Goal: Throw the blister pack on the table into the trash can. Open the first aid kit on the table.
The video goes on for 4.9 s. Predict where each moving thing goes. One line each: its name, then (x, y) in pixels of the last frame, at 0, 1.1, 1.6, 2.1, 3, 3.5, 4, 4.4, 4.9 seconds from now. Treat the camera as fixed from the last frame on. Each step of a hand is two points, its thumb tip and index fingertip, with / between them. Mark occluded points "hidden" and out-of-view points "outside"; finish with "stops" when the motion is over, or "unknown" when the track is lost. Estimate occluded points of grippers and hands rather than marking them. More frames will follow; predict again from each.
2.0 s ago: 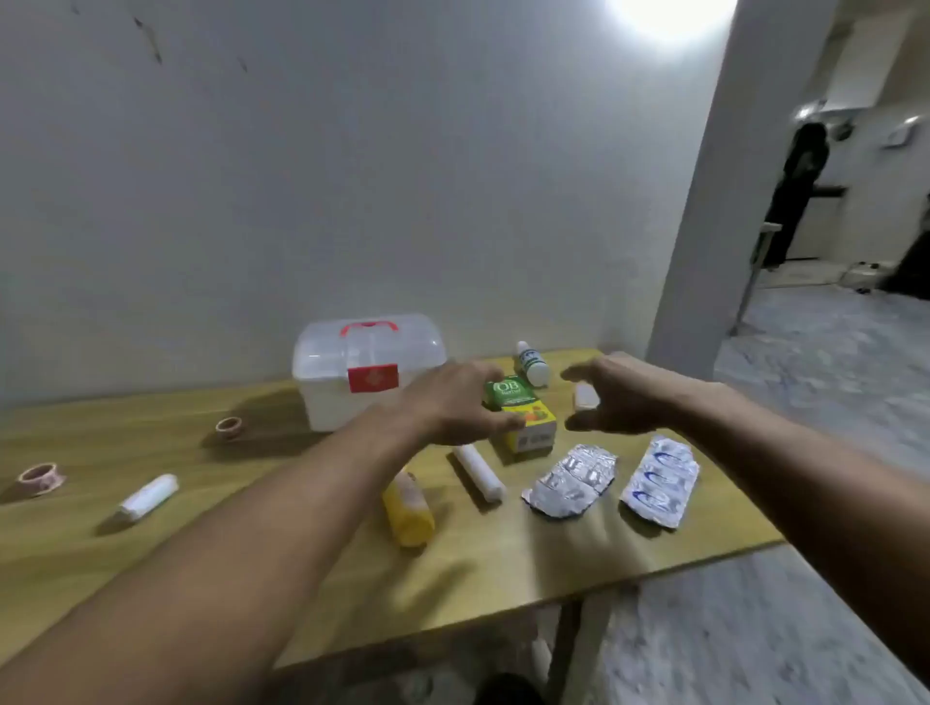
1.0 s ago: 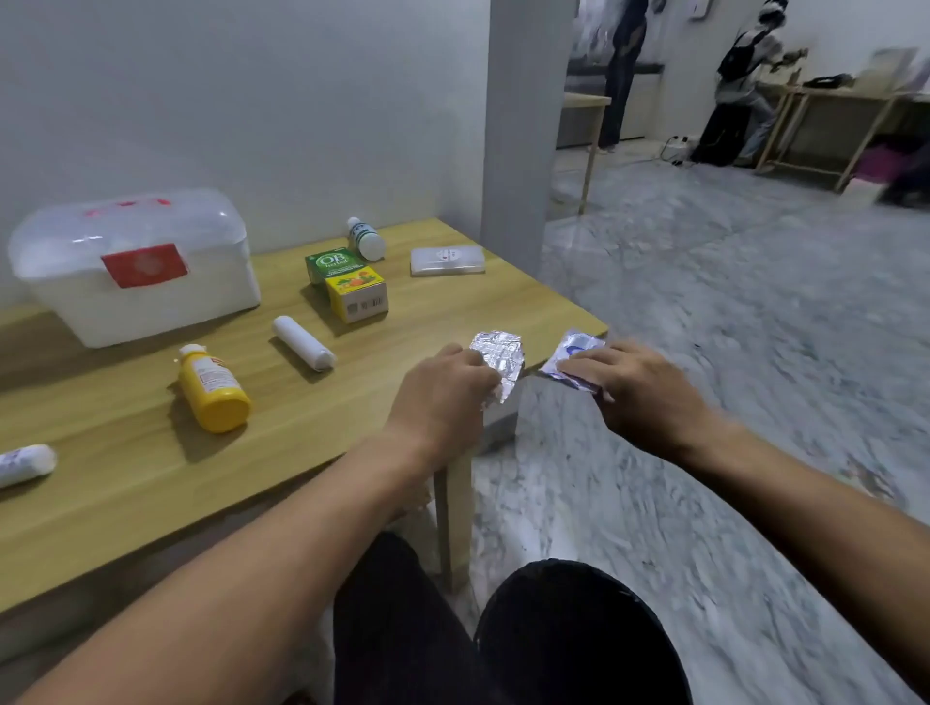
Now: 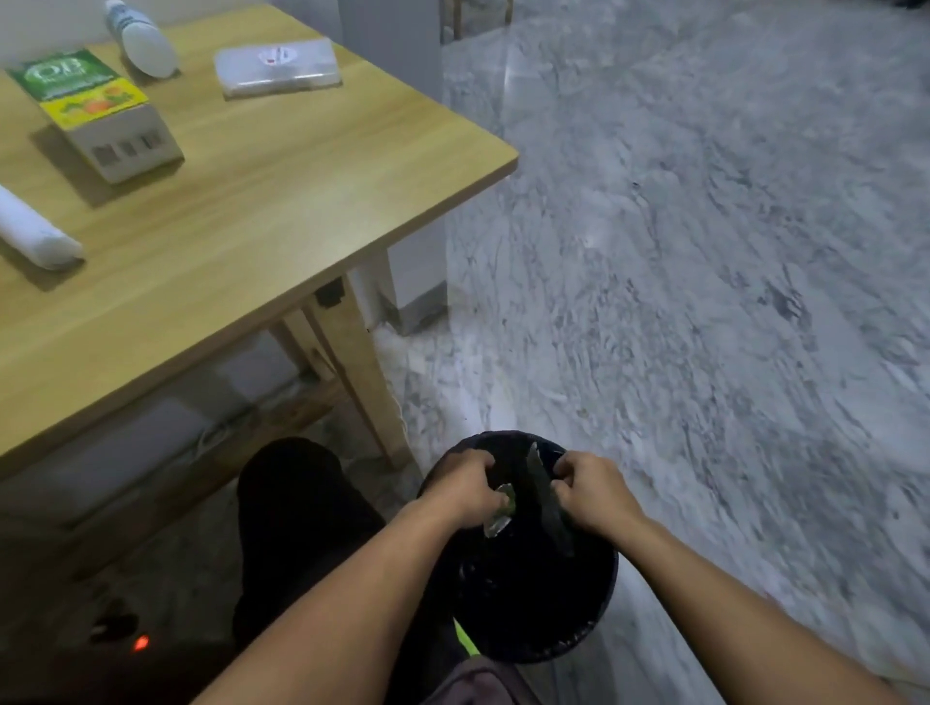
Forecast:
left hand: (509, 497)/(495, 465) (269, 168)/(249, 122) outside outside outside outside outside outside outside
right hand: (559, 480)/(554, 480) (337, 113)/(323, 77) outside outside outside outside outside outside outside

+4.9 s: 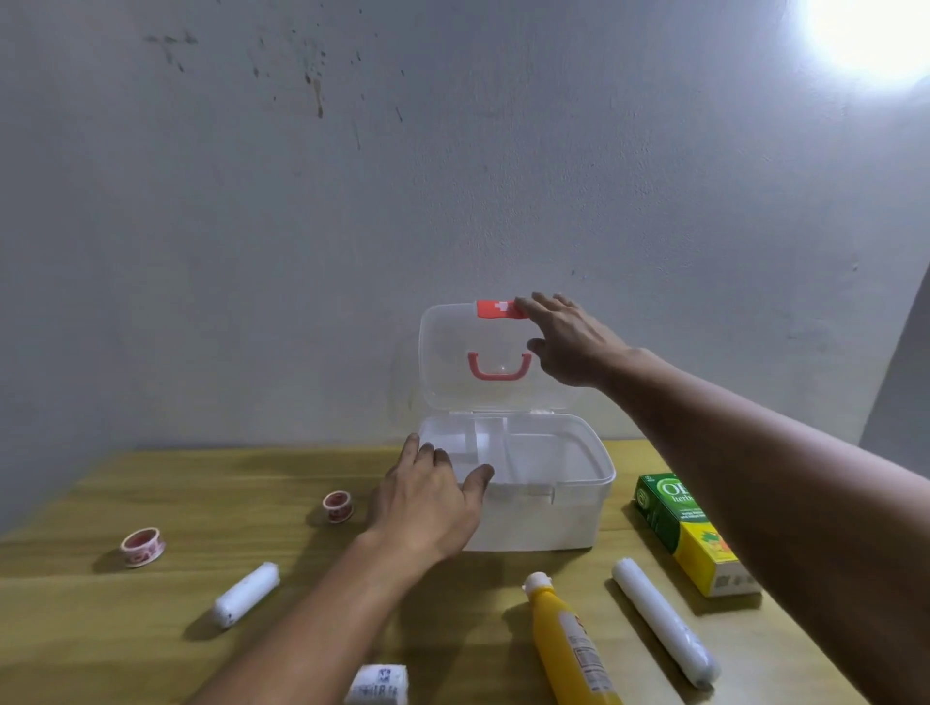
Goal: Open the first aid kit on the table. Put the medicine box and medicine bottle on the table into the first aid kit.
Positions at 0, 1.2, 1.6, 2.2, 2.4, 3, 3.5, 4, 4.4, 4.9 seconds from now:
green and yellow medicine box: (695, 533) (598, 415) (537, 459) (550, 473) (550, 473) (550, 473) (550, 473) hidden hidden hidden
flat translucent plastic case: (824, 525) (824, 525) (824, 525) (824, 525) (824, 525) (796, 525) (646, 428) (529, 457) (528, 460) hidden
left hand: (483, 463)/(442, 455) (496, 448)/(469, 456) (493, 450)/(473, 454) (508, 442)/(485, 437) (581, 461)/(557, 449) (660, 496)/(635, 450) (511, 438)/(502, 453) (484, 447)/(472, 451) (483, 445)/(475, 442) (581, 439)/(559, 427)
right hand: (534, 343)/(518, 297) (648, 412)/(628, 392) (552, 476)/(538, 442) (598, 419)/(604, 412) (698, 449)/(691, 453) (833, 558)/(782, 498) (674, 440)/(652, 411) (533, 471)/(528, 433) (522, 471)/(531, 443) (682, 459)/(675, 449)

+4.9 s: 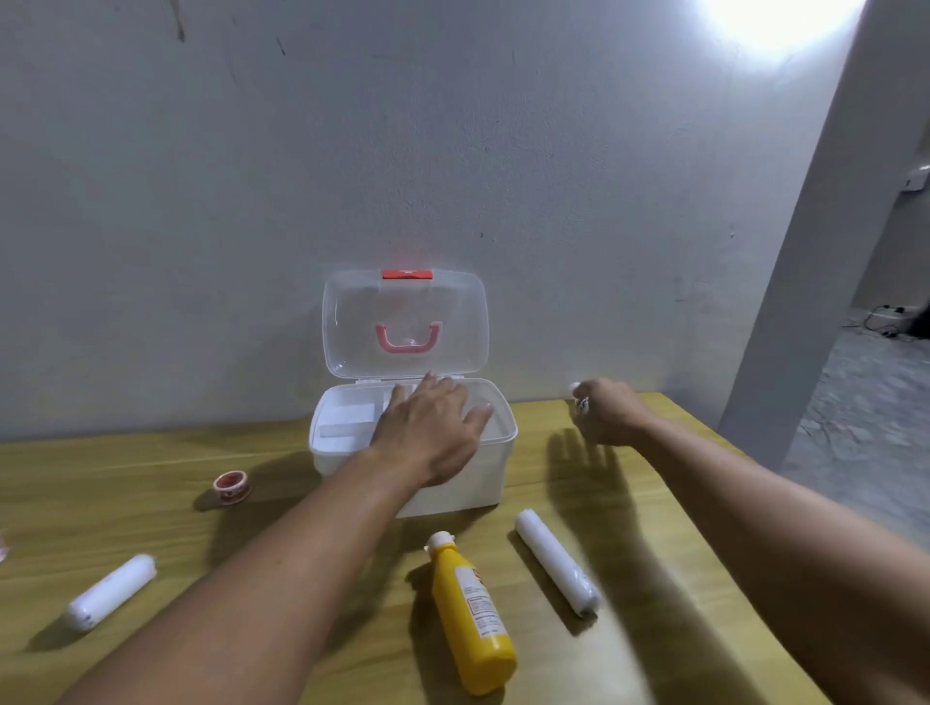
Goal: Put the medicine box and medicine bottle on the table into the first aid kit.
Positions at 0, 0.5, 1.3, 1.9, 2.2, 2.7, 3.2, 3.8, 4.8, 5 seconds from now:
white bottle with green label: (583, 401) (612, 445) (461, 401) (439, 414) (444, 413) (441, 416) (441, 413) (449, 415) (438, 424) (439, 428)
left hand: (483, 400)/(465, 391) (487, 398)/(474, 390) (404, 418)/(379, 430) (389, 465)/(383, 441) (390, 463)/(385, 449) (392, 458)/(387, 445) (393, 459)/(387, 441) (389, 452)/(387, 449) stops
right hand: (582, 415)/(577, 406) (600, 439)/(613, 426) (448, 411)/(453, 349) (433, 405)/(434, 382) (440, 402)/(441, 379) (438, 405)/(438, 381) (437, 393)/(442, 373) (448, 400)/(454, 386) (417, 410)/(424, 401) (407, 408)/(428, 409)

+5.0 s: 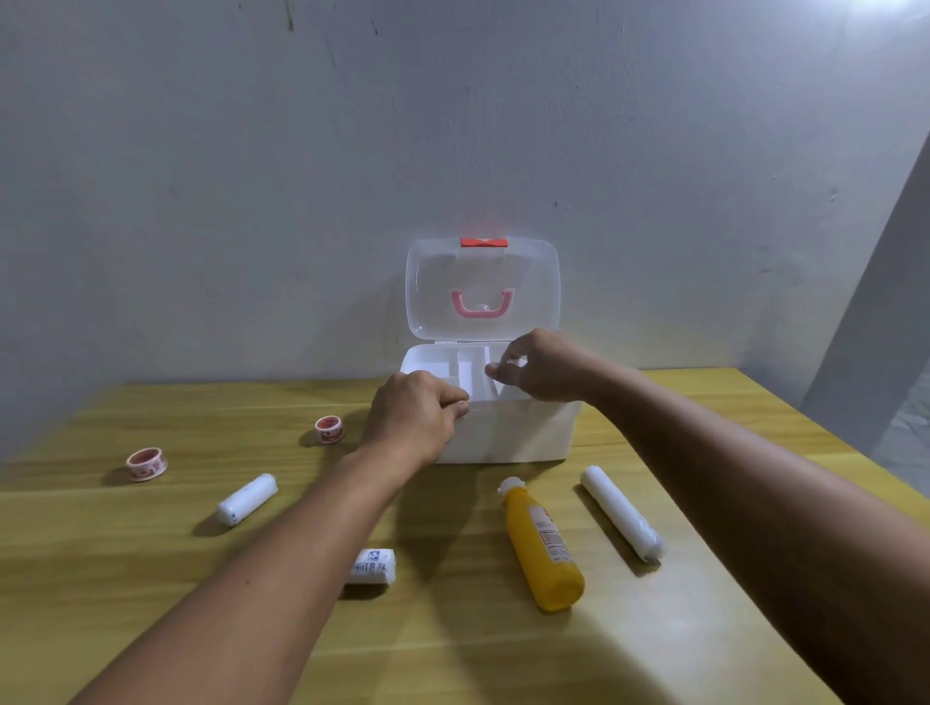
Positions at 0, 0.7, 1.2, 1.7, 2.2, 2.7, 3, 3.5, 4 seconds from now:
yellow bottle with white cap: (542, 547) (559, 491) (550, 365) (551, 380) (554, 373) stops
long white bandage roll: (622, 513) (622, 513) (622, 513) (622, 513) (633, 518) (562, 361) (552, 388) (548, 390) (544, 391)
white bandage roll with printed label: (369, 567) (369, 567) (369, 567) (369, 567) (369, 567) (369, 567) (369, 567) (369, 567) (309, 540)
left hand: (466, 401)/(465, 397) (461, 399)/(459, 408) (461, 399)/(463, 393) (463, 402)/(465, 392) (499, 433)/(499, 387) (497, 432)/(505, 392) (497, 436)/(503, 382) (414, 513)/(384, 496) (297, 564)/(293, 534)
right hand: (484, 365)/(501, 369) (536, 462)/(531, 404) (536, 345)/(542, 322) (536, 382)/(531, 356) (598, 489)/(605, 469) (552, 348)/(565, 333) (555, 381)/(545, 391) (498, 403)/(478, 378) (490, 459)/(466, 406)

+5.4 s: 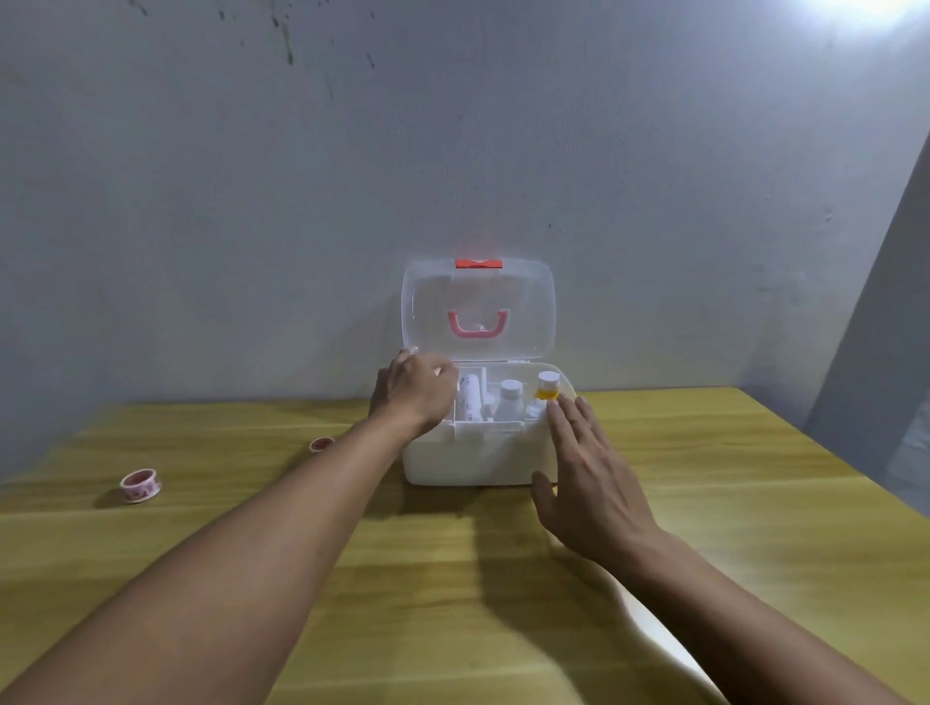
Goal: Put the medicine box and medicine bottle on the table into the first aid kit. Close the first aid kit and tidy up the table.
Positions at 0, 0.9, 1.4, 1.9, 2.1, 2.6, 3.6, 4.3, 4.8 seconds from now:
white first aid kit with red latch: (484, 398) (484, 398) (484, 398) (484, 398) (484, 398) (484, 398) (491, 403) (476, 415) (479, 418)
small red and white tape roll: (321, 445) (321, 453) hidden hidden hidden hidden hidden (421, 394) (421, 394)
larger red and white tape roll: (139, 486) (139, 486) (170, 477) (369, 379) (431, 397) (438, 413) hidden (397, 398) (397, 398)
left hand: (441, 362)/(438, 395) (323, 458)/(324, 465) (185, 474)/(184, 472) (403, 388)/(400, 366) (454, 401)/(456, 377) (443, 407)/(437, 414) (463, 404)/(441, 376) (372, 346)/(362, 336) (464, 435)/(440, 361)
right hand: (540, 475)/(551, 400) (472, 494)/(454, 416) (470, 496)/(452, 418) (487, 490)/(466, 406) (518, 488)/(495, 409) (523, 473)/(511, 407) (495, 293)/(496, 252) (494, 389)/(502, 382) (496, 436)/(509, 361)

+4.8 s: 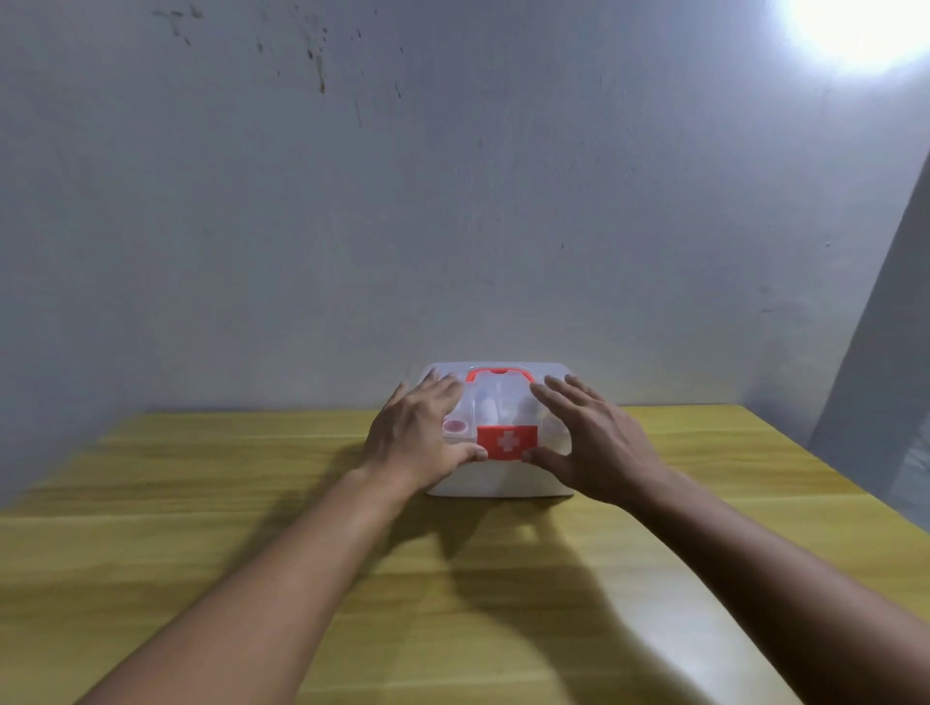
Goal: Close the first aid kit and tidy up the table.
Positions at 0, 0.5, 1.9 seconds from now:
white first aid kit with red latch: (501, 432) (504, 425) (499, 398)
left hand: (489, 448)/(465, 375) (478, 450)/(469, 382) (477, 490)/(432, 454)
right hand: (520, 450)/(532, 376) (538, 445)/(537, 368) (583, 491)/(604, 476)

